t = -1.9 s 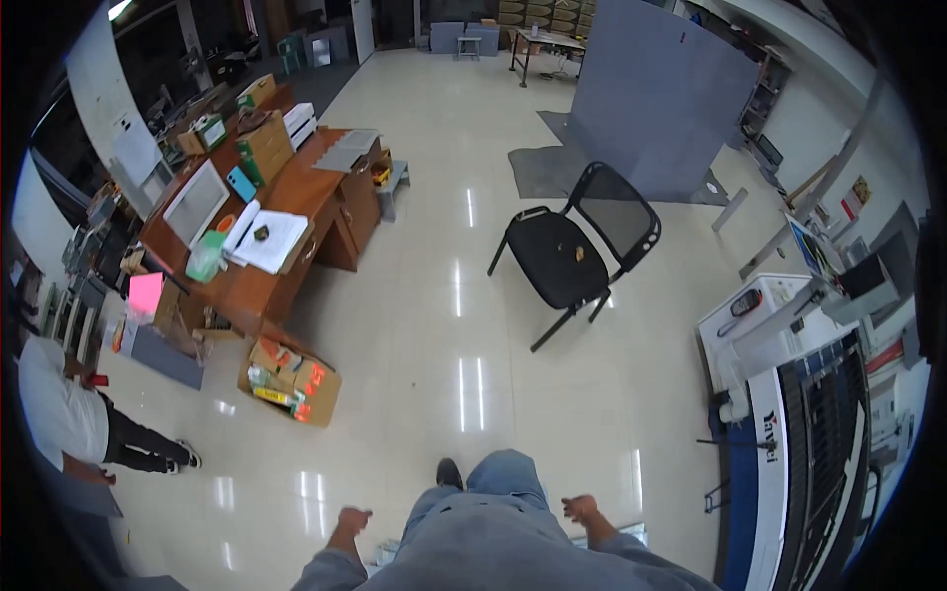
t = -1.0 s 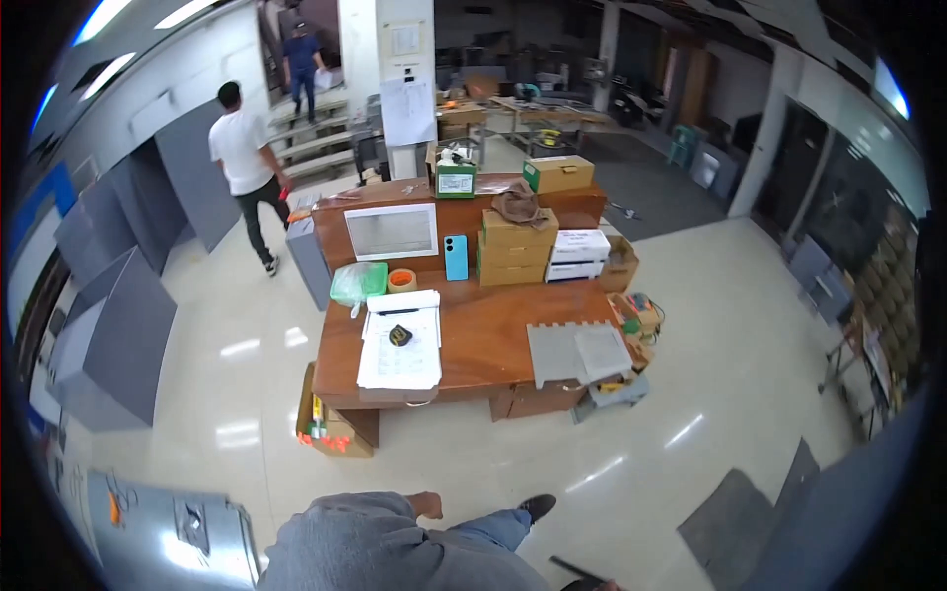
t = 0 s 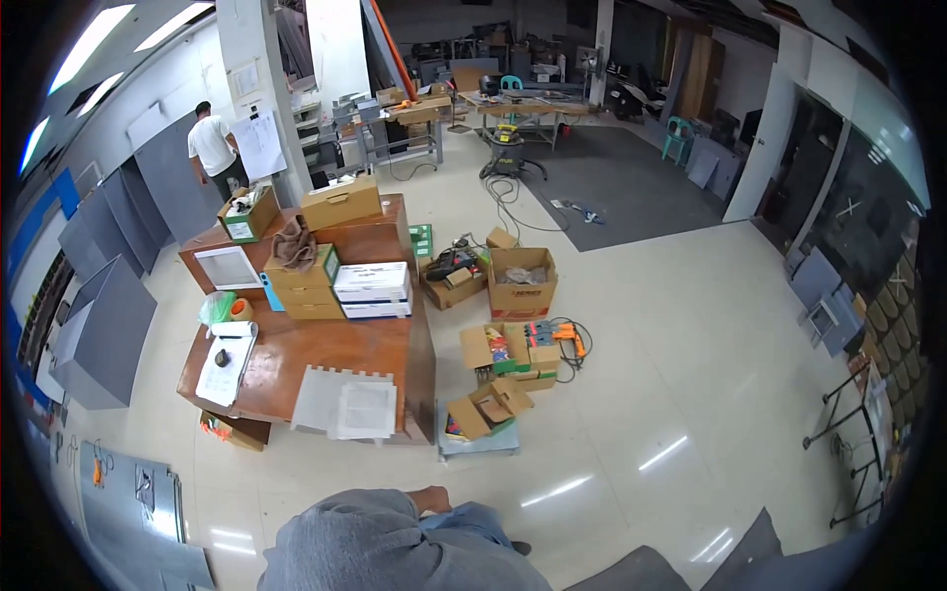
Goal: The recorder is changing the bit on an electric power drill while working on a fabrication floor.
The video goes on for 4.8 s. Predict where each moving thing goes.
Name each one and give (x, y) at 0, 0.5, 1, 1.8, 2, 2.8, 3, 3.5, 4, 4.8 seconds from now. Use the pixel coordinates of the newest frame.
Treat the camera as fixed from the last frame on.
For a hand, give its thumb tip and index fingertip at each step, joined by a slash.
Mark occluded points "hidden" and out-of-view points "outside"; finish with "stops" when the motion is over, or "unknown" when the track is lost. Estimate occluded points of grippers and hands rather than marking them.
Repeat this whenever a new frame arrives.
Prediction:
left hand: (452, 512)/(437, 506) (541, 475)/(525, 475) (626, 425)/(611, 424) (720, 418)/(715, 418) (742, 414)/(737, 411) (830, 460)/(825, 456) (827, 462)/(824, 456) (854, 475)/(851, 471) (865, 504)/(860, 501) unknown
right hand: outside (660, 543)/(655, 544) (672, 538)/(669, 542) (787, 499)/(778, 506) (785, 518)/(776, 525) (826, 532)/(820, 537) (847, 528)/(842, 532) (838, 541)/(835, 543) unknown

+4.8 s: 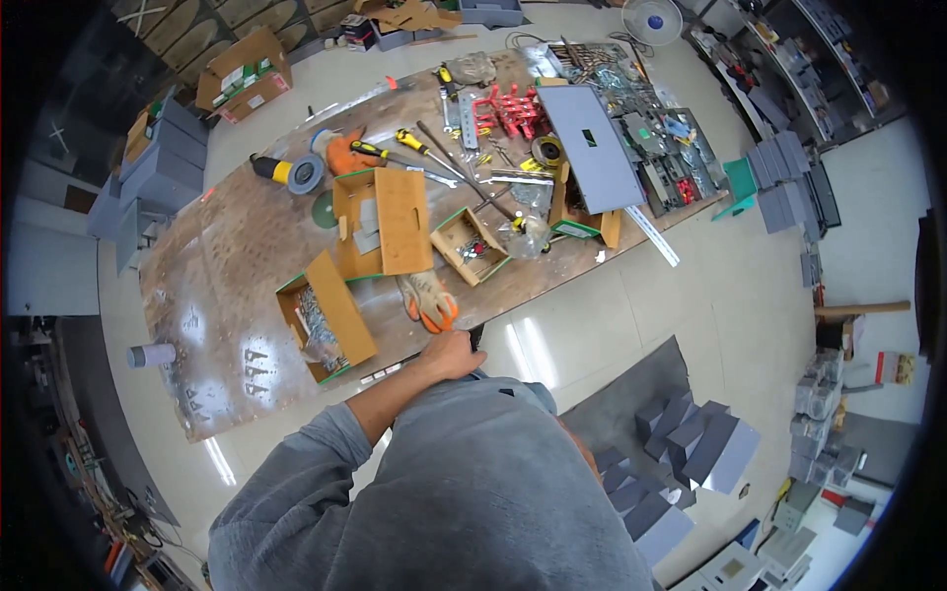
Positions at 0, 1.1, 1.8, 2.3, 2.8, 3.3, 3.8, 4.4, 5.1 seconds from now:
gray metal panel with cutout: (590, 146) (590, 146) (598, 148) (577, 155) (516, 142) (426, 218) (420, 232) (372, 268) (392, 231)
left hand: (483, 355)/(463, 353) (567, 353)/(549, 348) (577, 174)/(556, 168) (542, 146)/(531, 155) (467, 131)/(460, 148) (377, 205)/(368, 224) (376, 235)/(379, 253) (334, 285)/(341, 300) (507, 167)/(495, 163)
right hand: (555, 423)/(548, 425) (645, 392)/(637, 401) (667, 354)/(661, 361) (663, 351)/(658, 358) (658, 332)/(653, 340) (659, 315)/(655, 324) (665, 324)/(662, 335) (669, 288)/(665, 298) (669, 318)/(666, 327)

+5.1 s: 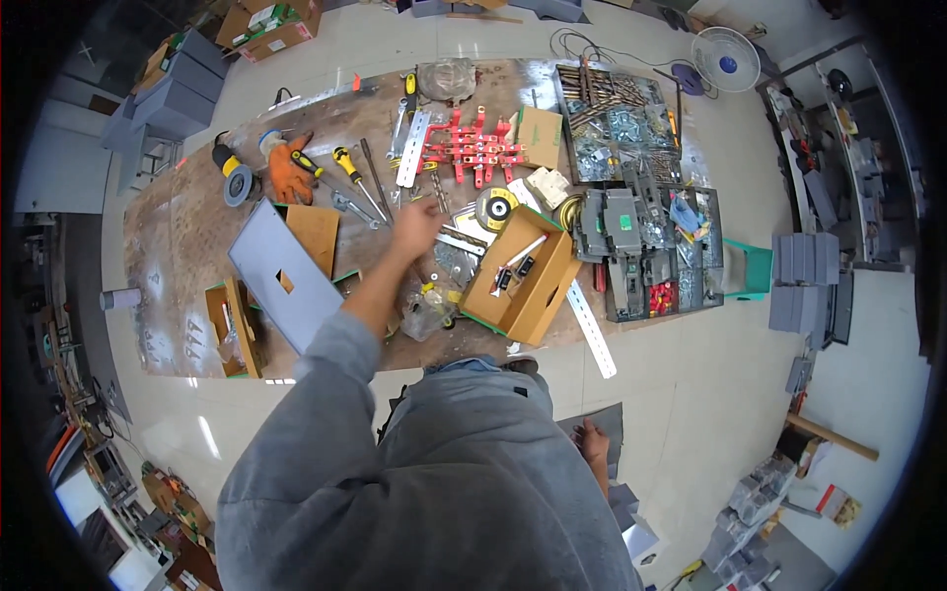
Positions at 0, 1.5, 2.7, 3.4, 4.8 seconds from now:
open cardboard box with black parts: (521, 276) (525, 286) (564, 344) (563, 345) (452, 249)
short white metal strips: (462, 239) (455, 232) (439, 195) stops
left hand: (441, 215)/(432, 205) (425, 233)/(416, 222) (456, 244)/(449, 220) (421, 278)/(414, 270) (426, 269)/(410, 272)
right hand: (586, 418)/(580, 423) (531, 315)/(543, 318) (569, 377)/(568, 373) (568, 378)/(568, 376) (557, 388)/(565, 381)

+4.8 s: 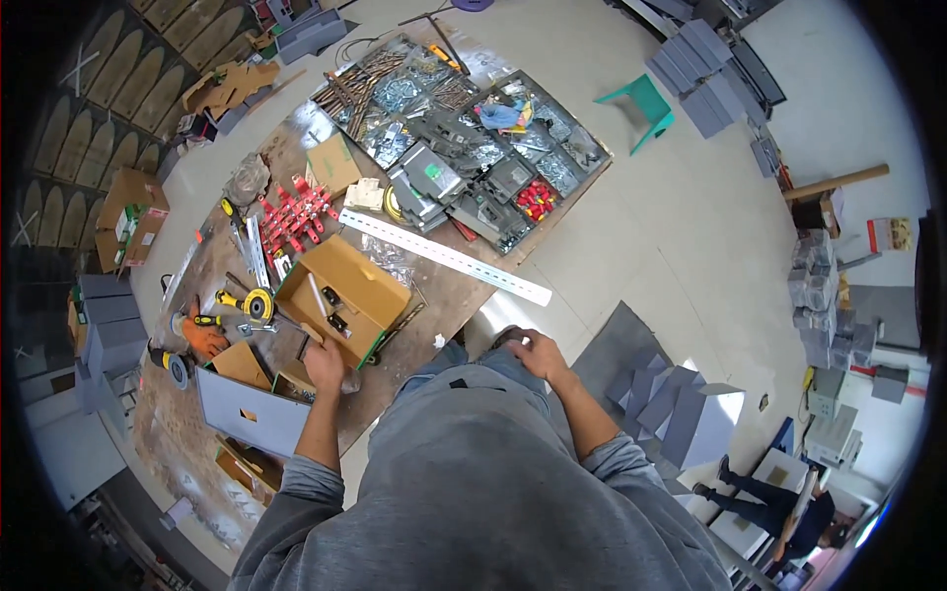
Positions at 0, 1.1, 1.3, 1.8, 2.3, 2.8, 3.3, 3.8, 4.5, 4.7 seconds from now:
dark gray plastic case: (451, 145) (451, 145) (451, 145) (451, 145) (454, 147) (457, 148) (529, 139) (526, 154) stops
left hand: (329, 332)/(324, 342) (529, 279)/(509, 273) (538, 277)/(518, 272) (532, 185)/(513, 179) (482, 141)/(439, 109) (460, 136)/(412, 130) (527, 135)/(495, 144) (531, 144)/(500, 165) (498, 134)/(477, 138) (468, 140)/(455, 143)
right hand: (510, 345)/(518, 332) (654, 373)/(648, 381) (667, 350)/(663, 358) (661, 272)/(660, 280) (672, 273)/(672, 272) (660, 187)/(660, 194) (652, 196)/(651, 202) (648, 195)/(648, 202) (647, 199)/(647, 207) (650, 202)/(650, 210)

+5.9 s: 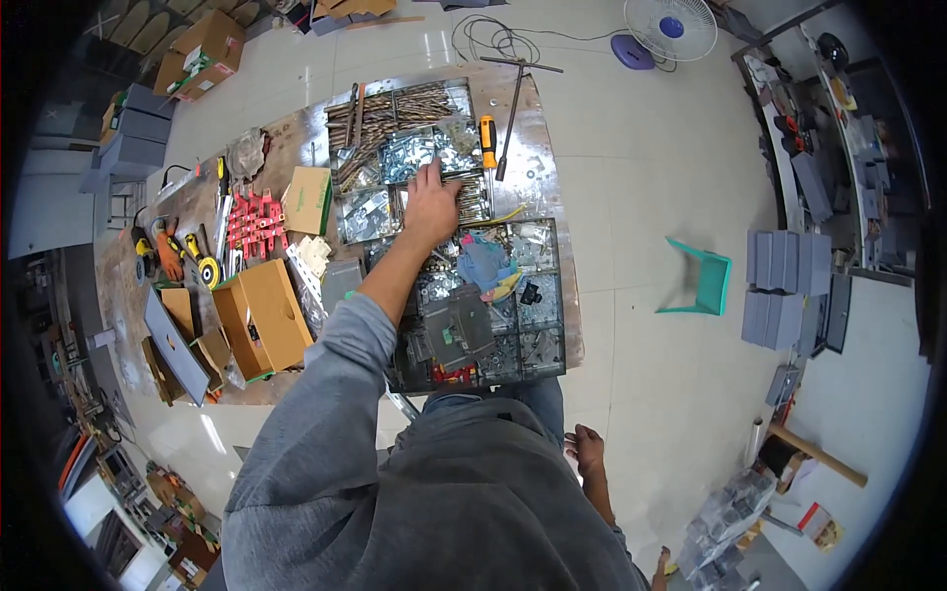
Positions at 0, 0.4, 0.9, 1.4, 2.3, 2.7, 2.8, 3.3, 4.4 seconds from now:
left hand: (455, 200)/(451, 190) (454, 210)/(449, 191) (458, 203)/(445, 182) (469, 209)/(451, 190) (450, 194)/(437, 184) (446, 191)/(437, 183) (442, 190)/(436, 183) stops

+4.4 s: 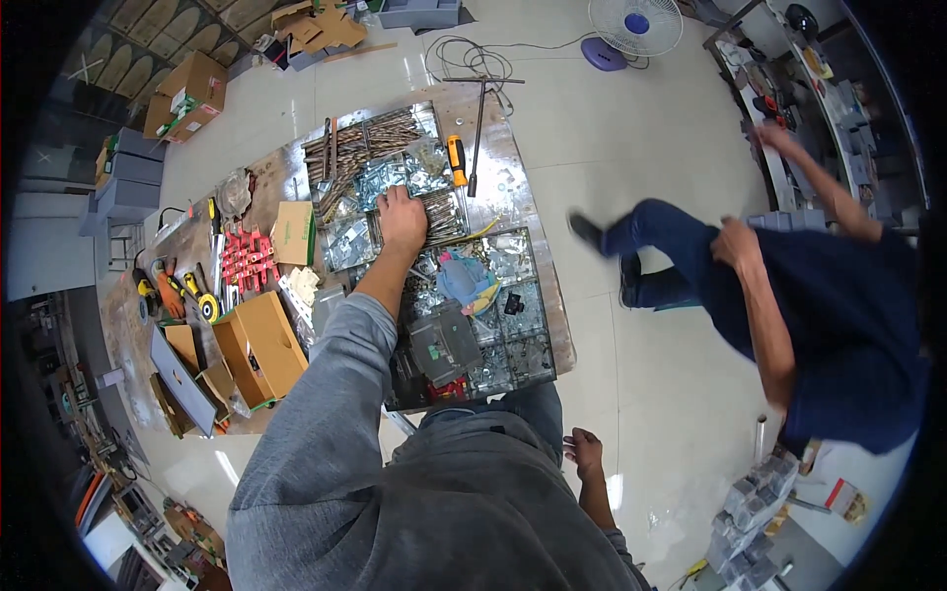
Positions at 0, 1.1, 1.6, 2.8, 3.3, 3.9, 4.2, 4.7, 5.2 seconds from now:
thin drill bit: hidden (440, 257) hidden (502, 453) (332, 513) (234, 529) (210, 536) (195, 544) (200, 535)
left hand: (414, 207)/(410, 207) (432, 245)/(438, 251) (494, 359)/(491, 360) (466, 492)/(450, 461) (346, 530)/(339, 516) (234, 535)/(233, 530) (210, 537)/(211, 534) (195, 545)/(196, 544) (201, 537)/(202, 535)
right hand: (574, 429)/(571, 429) (592, 394)/(593, 389) (546, 346)/(550, 320) (510, 466)/(509, 460) (343, 519)/(345, 514) (239, 528)/(244, 527) (202, 500)/(206, 493) (186, 488)/(187, 480) (193, 444)/(192, 442)

